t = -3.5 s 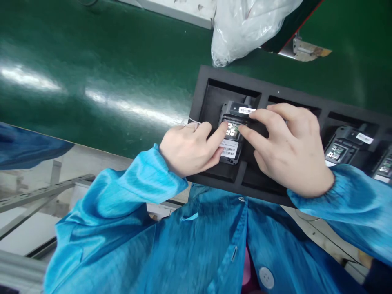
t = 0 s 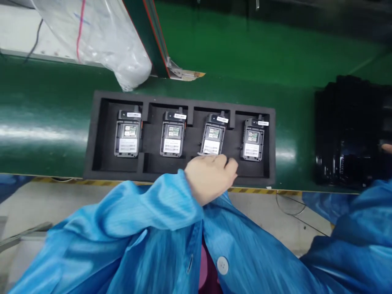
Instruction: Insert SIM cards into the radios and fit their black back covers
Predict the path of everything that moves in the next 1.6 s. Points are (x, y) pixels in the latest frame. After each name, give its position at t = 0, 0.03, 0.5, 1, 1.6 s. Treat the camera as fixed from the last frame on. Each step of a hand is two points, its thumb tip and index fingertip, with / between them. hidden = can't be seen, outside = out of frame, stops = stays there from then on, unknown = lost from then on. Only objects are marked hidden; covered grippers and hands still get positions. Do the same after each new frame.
bunch of white gaskets: (205, 154) (210, 154) (222, 155) (218, 156) (219, 156)
black back cover: hidden hidden hidden (292, 128) (255, 139)
left hand: (233, 172)/(229, 163) (236, 171)/(231, 162) (245, 172)/(242, 163) (243, 170)/(244, 162) (243, 172)/(247, 161)

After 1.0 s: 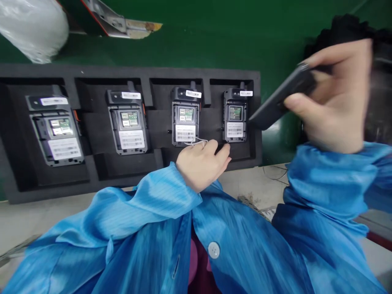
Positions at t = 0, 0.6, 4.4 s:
black back cover: (283, 96) (238, 117) hidden
left hand: (227, 156)/(228, 145) (227, 158)/(231, 144) (178, 148)/(168, 128)
right hand: (294, 95)/(306, 58) (239, 115)/(238, 96) (180, 119)/(185, 100)

